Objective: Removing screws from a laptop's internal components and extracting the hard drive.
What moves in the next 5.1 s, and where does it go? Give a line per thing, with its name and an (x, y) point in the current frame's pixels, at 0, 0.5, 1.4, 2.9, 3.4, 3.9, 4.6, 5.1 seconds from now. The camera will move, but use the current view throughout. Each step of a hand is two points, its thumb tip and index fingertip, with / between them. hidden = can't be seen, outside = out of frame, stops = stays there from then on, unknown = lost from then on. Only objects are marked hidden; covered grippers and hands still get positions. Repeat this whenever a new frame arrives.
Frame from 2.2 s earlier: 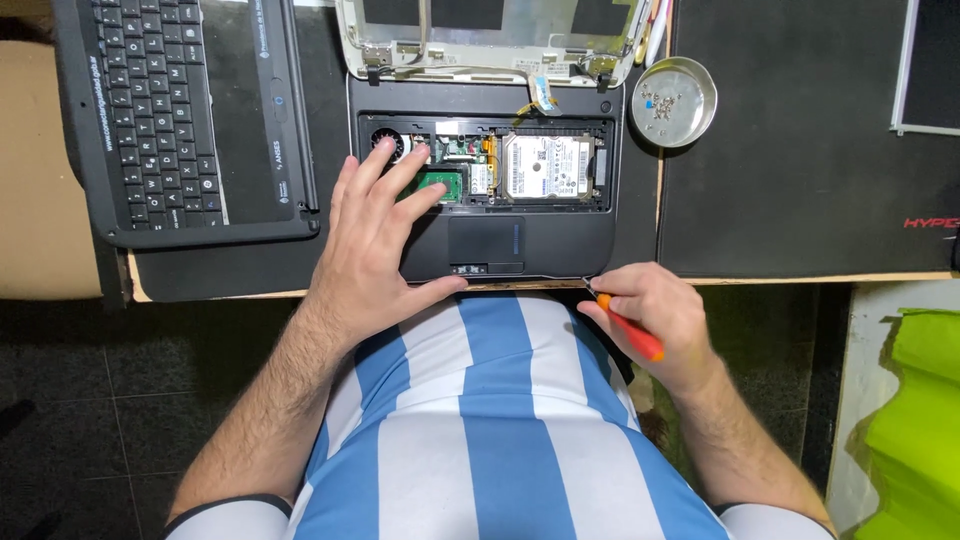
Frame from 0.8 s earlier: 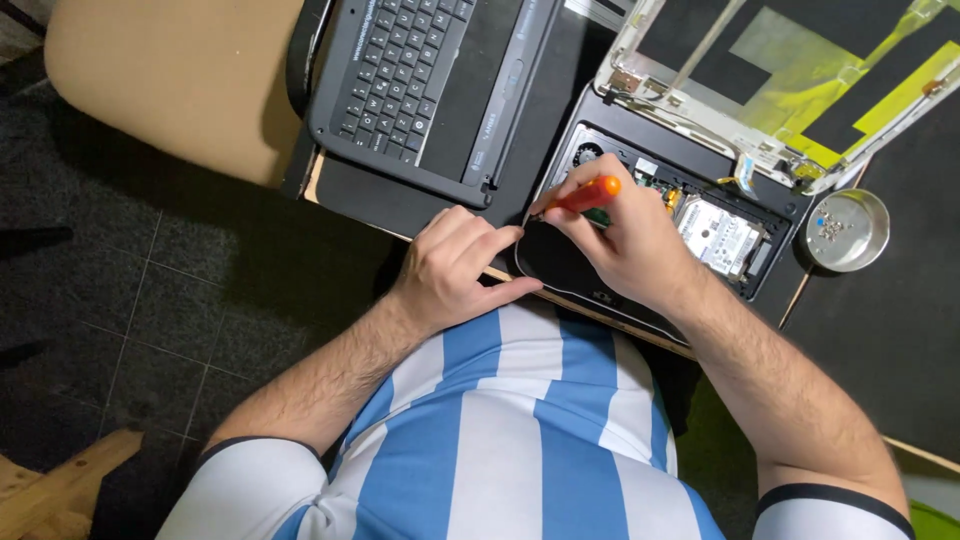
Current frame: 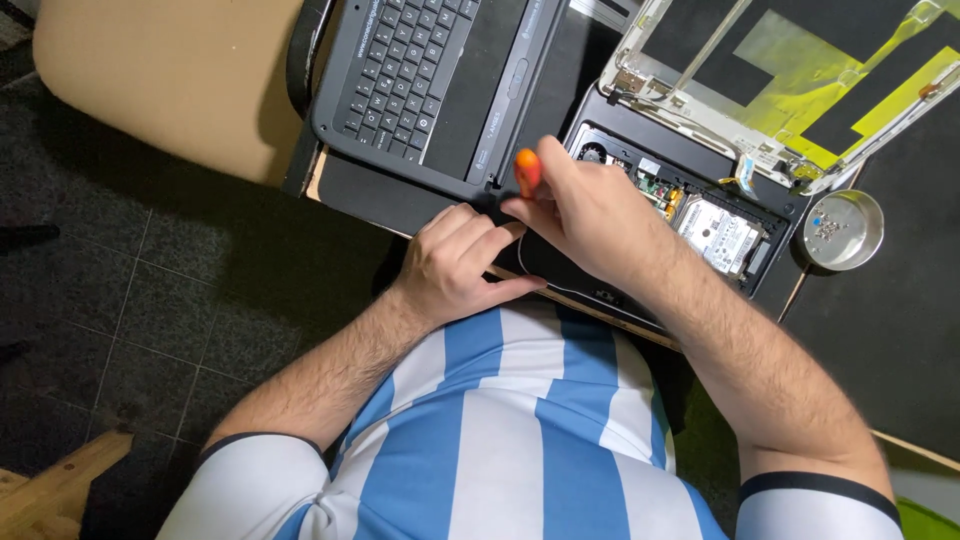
orange-handled screwdriver: (528, 177) (546, 144) (586, 132) (870, 289) (851, 272) (843, 277) (854, 275) (858, 278)
left hand: (545, 275)/(522, 232) (551, 284)/(529, 224) (554, 287)/(528, 221) (541, 282)/(516, 218) (539, 282)/(513, 218) (540, 281)/(510, 216) (547, 272)/(524, 214) (544, 275)/(522, 220)
right hand: (515, 206)/(537, 187) (521, 175)/(544, 151) (556, 158)/(581, 137) (849, 263)/(871, 275) (818, 242)/(859, 263) (809, 250)/(848, 273) (839, 249)/(850, 263) (838, 255)/(859, 263)

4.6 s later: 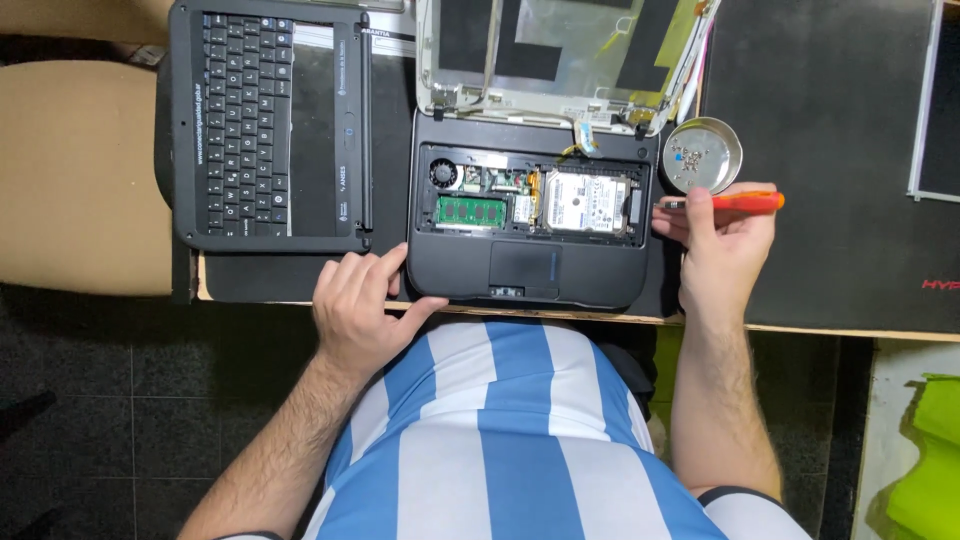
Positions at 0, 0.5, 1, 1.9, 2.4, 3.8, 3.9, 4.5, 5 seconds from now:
orange-handled screwdriver: (726, 202) (728, 204) (734, 200) (653, 195) (581, 165) (550, 195) (551, 195) (545, 203) (545, 203)
left hand: (447, 295)/(408, 250) (445, 298)/(407, 256) (452, 272)/(408, 223) (450, 234)/(429, 227) (450, 243)/(427, 236) stops
right hand: (702, 183)/(720, 192) (702, 190)/(725, 190) (706, 193)/(721, 190) (619, 198)/(640, 180) (557, 175)/(595, 130) (565, 205)/(558, 194) stops

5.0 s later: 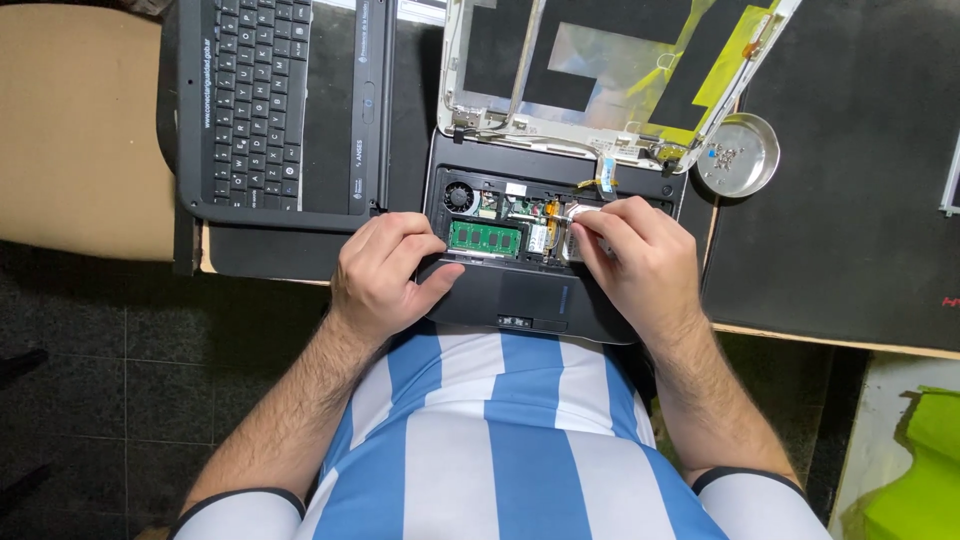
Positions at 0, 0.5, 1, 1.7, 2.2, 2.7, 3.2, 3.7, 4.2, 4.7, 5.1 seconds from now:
orange-handled screwdriver: (566, 219) (567, 219) (569, 207) (569, 205) (581, 239) (570, 238) (570, 243) (643, 242) (644, 258) (613, 255) (593, 257)
left hand: (463, 263)/(441, 251) (464, 264)/(440, 251) (463, 263)/(441, 251) (464, 262)/(440, 252) (463, 265)/(440, 252) (464, 262)/(440, 252) (463, 262)/(441, 252) (463, 266)/(440, 256) (475, 266)/(456, 253) (534, 287)/(528, 253) (534, 298)/(533, 251)
right hand: (582, 222)/(579, 218) (581, 223)/(577, 219) (590, 210)/(581, 203) (585, 211)/(580, 203) (571, 228)/(565, 212) (559, 225)/(559, 205) (557, 220)/(559, 202) (621, 243)/(617, 212) (629, 254)/(631, 237) (594, 255)/(639, 229) (576, 252)/(601, 228)

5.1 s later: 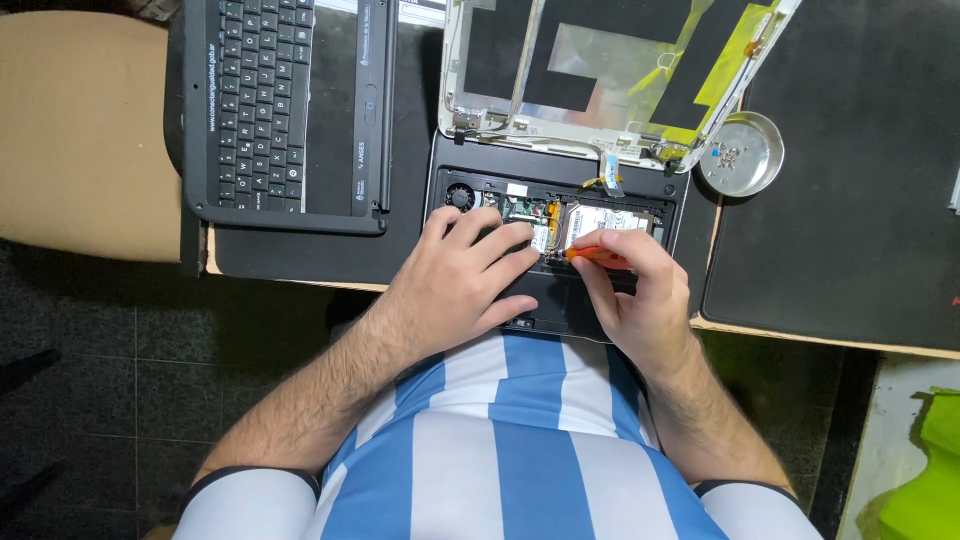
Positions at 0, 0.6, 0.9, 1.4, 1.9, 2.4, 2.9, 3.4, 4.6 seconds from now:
orange-handled screwdriver: (594, 256) (578, 259) (577, 260) (574, 258) (583, 255) (580, 249) (604, 237) (593, 236) (851, 184)
right hand: (577, 252)/(601, 228) (577, 274)/(593, 221) (590, 269)/(565, 249) (592, 262)/(559, 233) (592, 270)/(587, 229) (574, 260)/(577, 226) (633, 243)/(609, 206) (616, 243)/(597, 207) (833, 166)/(830, 169)

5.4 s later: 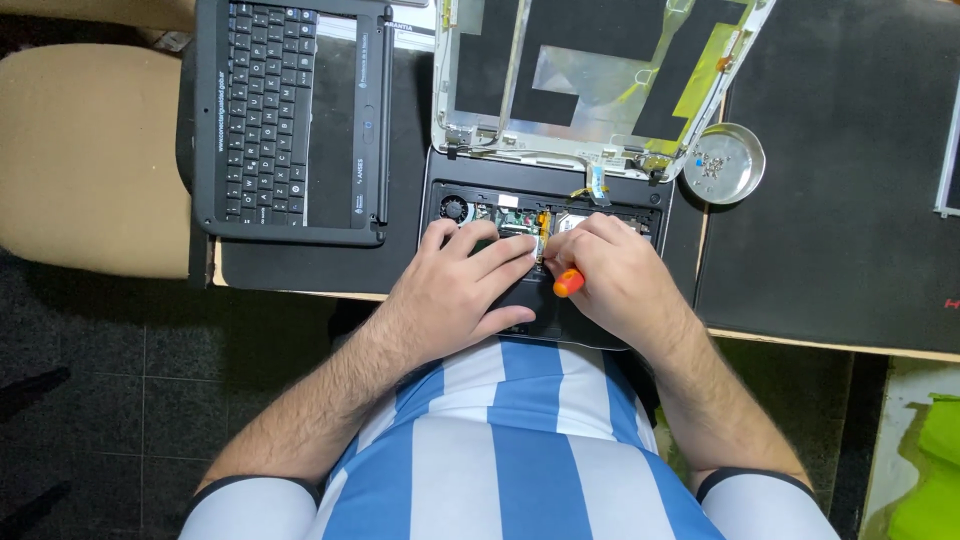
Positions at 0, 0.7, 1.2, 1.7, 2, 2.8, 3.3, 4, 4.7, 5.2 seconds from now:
orange-handled screwdriver: (569, 282) (549, 289) (543, 283) (590, 260) (584, 269) (579, 288) (584, 289) (617, 284) (629, 282) (625, 283)
small white-labelled wireless card: (535, 247) (535, 247) (535, 247) (535, 247) (530, 249) (534, 248) (534, 248) (524, 247) (369, 196) (369, 196)
left hand: (534, 312)/(529, 260) (532, 310)/(528, 259) (535, 312)/(527, 263) (531, 304)/(523, 258) (528, 266)/(525, 241) (539, 259)/(529, 233) (539, 259)/(529, 232) (530, 256)/(520, 224) (375, 207)/(367, 185) (371, 208)/(368, 188)
right hand: (553, 274)/(559, 264) (554, 265)/(546, 262) (545, 271)/(538, 256) (557, 266)/(572, 254) (549, 271)/(565, 257) (547, 282)/(565, 274) (552, 281)/(567, 277) (571, 261)/(596, 279) (583, 256)/(607, 278) (581, 258)/(604, 275)

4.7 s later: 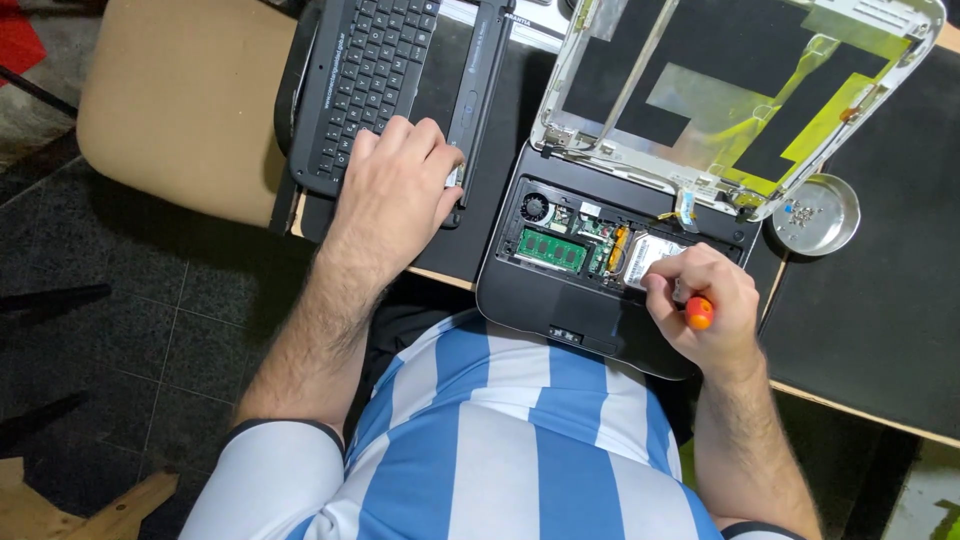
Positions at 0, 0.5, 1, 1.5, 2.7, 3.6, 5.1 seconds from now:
orange-handled screwdriver: (698, 310) (693, 310) (689, 297) (632, 270) (644, 275) (678, 290) (829, 288)
green RAM module: (550, 251) (550, 251) (550, 251) (550, 251) (559, 258) (482, 139) (479, 124)
left hand: (456, 188)/(454, 165) (452, 188)/(455, 168) (530, 242)/(532, 239) (518, 231)/(537, 219) (549, 246)/(544, 247) (467, 144)/(472, 146) (555, 249)/(532, 257)
right hand: (653, 276)/(675, 302) (650, 276)/(673, 298) (669, 294)/(665, 289) (606, 272)/(624, 255) (617, 274)/(633, 262) (651, 284)/(668, 278) (807, 270)/(870, 260)

